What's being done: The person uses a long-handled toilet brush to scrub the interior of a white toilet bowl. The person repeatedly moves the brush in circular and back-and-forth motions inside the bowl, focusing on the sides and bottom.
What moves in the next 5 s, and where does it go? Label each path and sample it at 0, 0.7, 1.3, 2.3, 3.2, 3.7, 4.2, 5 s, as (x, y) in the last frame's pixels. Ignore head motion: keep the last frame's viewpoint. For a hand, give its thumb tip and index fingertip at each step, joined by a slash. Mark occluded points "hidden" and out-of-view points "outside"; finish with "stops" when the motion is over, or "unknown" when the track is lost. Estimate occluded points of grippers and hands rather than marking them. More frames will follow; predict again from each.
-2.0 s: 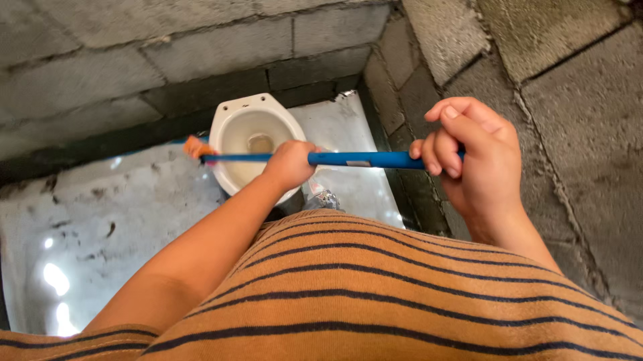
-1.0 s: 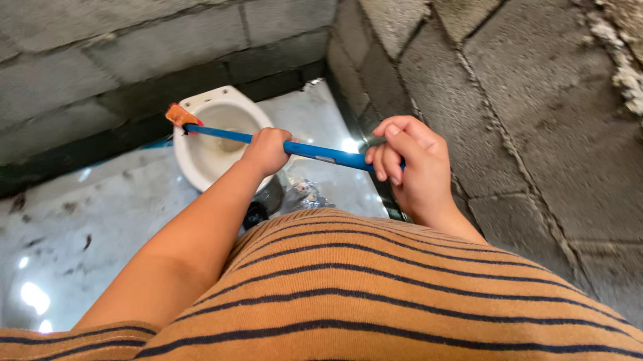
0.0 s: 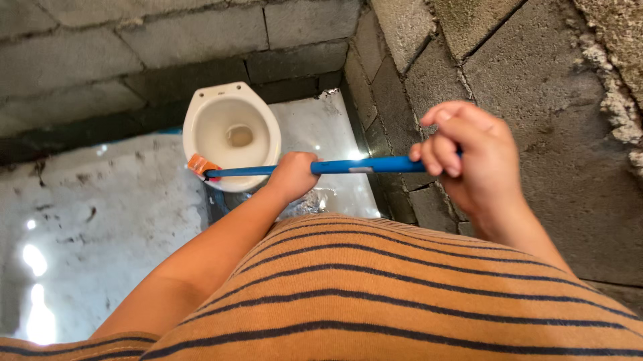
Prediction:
long blue-handled brush with orange head: (323, 167) (356, 175) (337, 185) (327, 196) (305, 213) (321, 218) (327, 221) (312, 199)
left hand: (322, 166)/(315, 173) (356, 160)/(342, 166) (334, 170)/(326, 177) (327, 185)/(319, 194) (305, 207)/(295, 212) (320, 208)/(317, 209) (329, 203)/(322, 214) (315, 176)/(306, 186)
right hand: (445, 112)/(429, 121) (507, 197)/(486, 197) (456, 193)/(440, 195) (439, 163)/(423, 171) (400, 213)/(387, 217) (435, 189)/(423, 194) (470, 151)/(453, 169) (447, 208)/(428, 213)

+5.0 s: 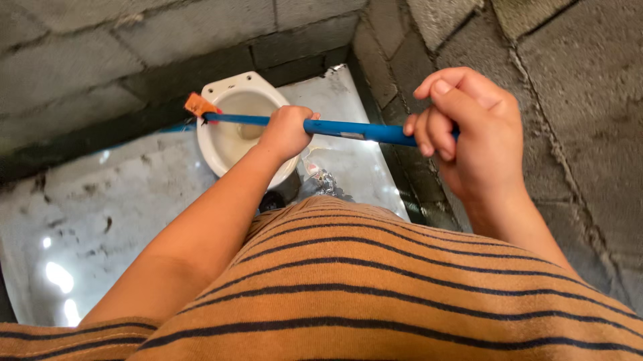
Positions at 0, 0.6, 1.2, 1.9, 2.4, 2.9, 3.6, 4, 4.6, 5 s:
long blue-handled brush with orange head: (316, 126) (368, 131) (355, 149) (397, 154) (323, 141) (359, 114) (340, 136) (394, 145) (463, 150) (414, 138)
left hand: (318, 118)/(310, 130) (364, 124)/(352, 133) (349, 141)/(345, 151) (384, 155)/(383, 159) (323, 130)/(316, 143) (357, 109)/(343, 119) (335, 132)/(331, 140) (388, 135)/(379, 151) (442, 137)/(426, 143) (394, 129)/(384, 135)
right hand: (441, 85)/(424, 94) (528, 118)/(508, 124) (502, 54)/(483, 76) (605, 38)/(580, 55) (458, 78)/(441, 90) (517, 69)/(494, 81) (464, 55)/(449, 69) (597, 32)/(564, 54) outside (580, 142)/(559, 145)

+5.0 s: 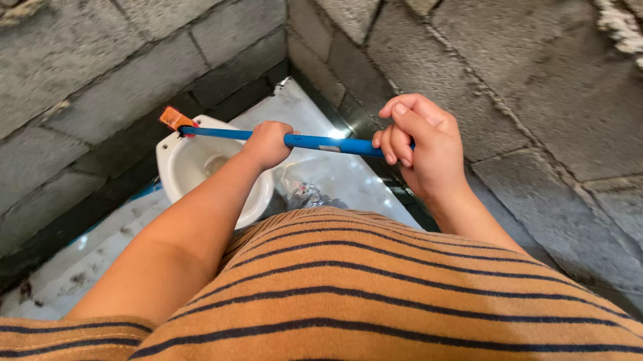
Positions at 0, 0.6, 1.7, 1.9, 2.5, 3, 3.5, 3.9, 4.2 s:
long blue-handled brush with orange head: (297, 140) (230, 176) (375, 151) (374, 145) (288, 151) (238, 183) (303, 158) (338, 147) (336, 139)
left hand: (296, 136)/(290, 144) (243, 169)/(240, 180) (373, 149)/(368, 156) (371, 140)/(360, 149) (290, 148)/(284, 157) (252, 177)/(253, 185) (311, 151)/(310, 162) (338, 141)/(331, 151) (335, 135)/(328, 145)
right hand: (400, 107)/(387, 113) (293, 96)/(286, 106) (588, 40)/(561, 61) (561, 73)/(536, 91) (393, 86)/(382, 94) (287, 74)/(280, 92) (406, 45)/(394, 60) (461, 78)/(444, 91) (457, 92)/(442, 102)

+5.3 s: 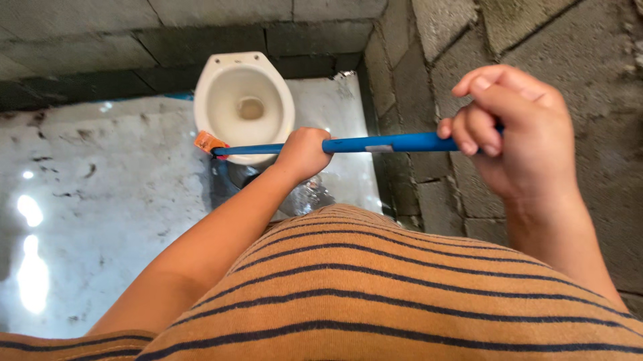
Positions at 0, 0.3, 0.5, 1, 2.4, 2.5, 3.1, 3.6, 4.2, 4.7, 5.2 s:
long blue-handled brush with orange head: (336, 145) (379, 146) (400, 149) (405, 162) (321, 173) (329, 175) (382, 179) (377, 157) (323, 160) (325, 196) (368, 209)
left hand: (335, 143)/(326, 151) (374, 144)/(364, 154) (389, 150)/(384, 153) (390, 154)/(391, 155) (325, 163)/(317, 170) (332, 164)/(322, 173) (379, 164)/(366, 171) (375, 142)/(359, 145) (324, 147)/(311, 153) (325, 178)/(313, 190) (367, 190)/(352, 196)
right hand: (483, 80)/(466, 89) (571, 85)/(551, 93) (603, 109)/(579, 118) (579, 193)/(555, 192) (458, 149)/(442, 154) (469, 151)/(453, 157) (549, 198)/(528, 200) (517, 198)/(497, 196) (435, 171)/(418, 176) (459, 182)/(445, 189) (529, 223)/(506, 228)

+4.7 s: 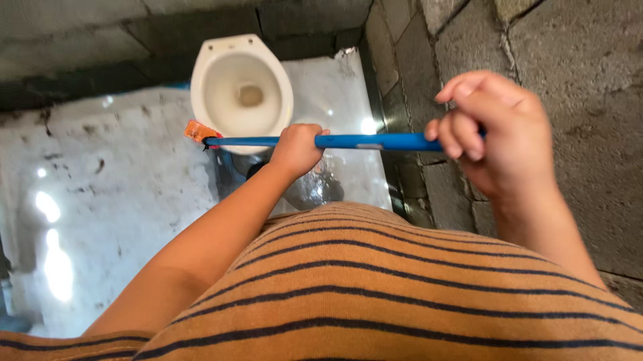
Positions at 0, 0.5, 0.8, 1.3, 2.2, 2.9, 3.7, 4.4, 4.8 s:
long blue-handled brush with orange head: (328, 141) (372, 149) (382, 141) (364, 123) (315, 134) (407, 119) (345, 80) (282, 113) (353, 148)
left hand: (328, 134)/(317, 148) (372, 141)/(357, 150) (379, 134)/(361, 140) (362, 123)/(345, 125) (323, 131)/(314, 141) (399, 108)/(379, 118) (337, 89)/(330, 89) (295, 111)/(285, 123) (355, 148)/(345, 158)
right hand: (463, 89)/(448, 99) (541, 112)/(517, 123) (540, 140)/(514, 144) (496, 121)/(472, 125) (413, 75)/(396, 90) (569, 111)/(542, 119) (475, 52)/(455, 59) (384, 31)/(369, 44) (518, 70)/(497, 81)

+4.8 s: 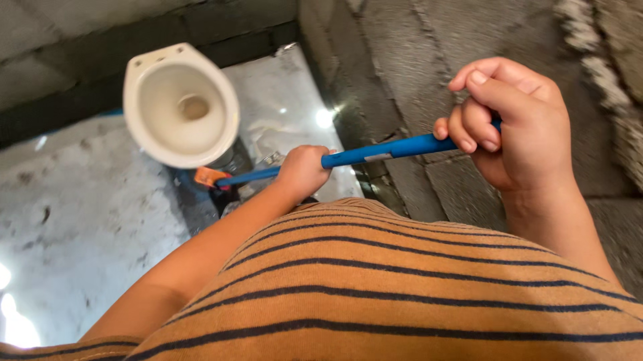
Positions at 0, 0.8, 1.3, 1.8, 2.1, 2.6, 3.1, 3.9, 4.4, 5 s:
long blue-handled brush with orange head: (335, 159) (429, 138) (410, 102) (322, 96) (315, 119) (382, 134) (405, 136) (363, 118) (330, 142) (403, 163)
left hand: (336, 155)/(328, 166) (416, 130)/(398, 135) (396, 96)/(383, 104) (318, 91)/(307, 103) (313, 115)/(306, 126) (376, 128)/(364, 141) (397, 127)/(381, 135) (340, 118)/(338, 120) (321, 135)/(312, 145) (388, 152)/(379, 163)
right hand: (478, 74)/(461, 86) (636, 127)/(605, 131) (608, 91)/(580, 97) (473, 26)/(456, 37) (448, 32)/(434, 43) (595, 38)/(571, 54) (594, 126)/(572, 132) (518, 111)/(499, 116) (465, 88)/(450, 98) (614, 78)/(593, 91)

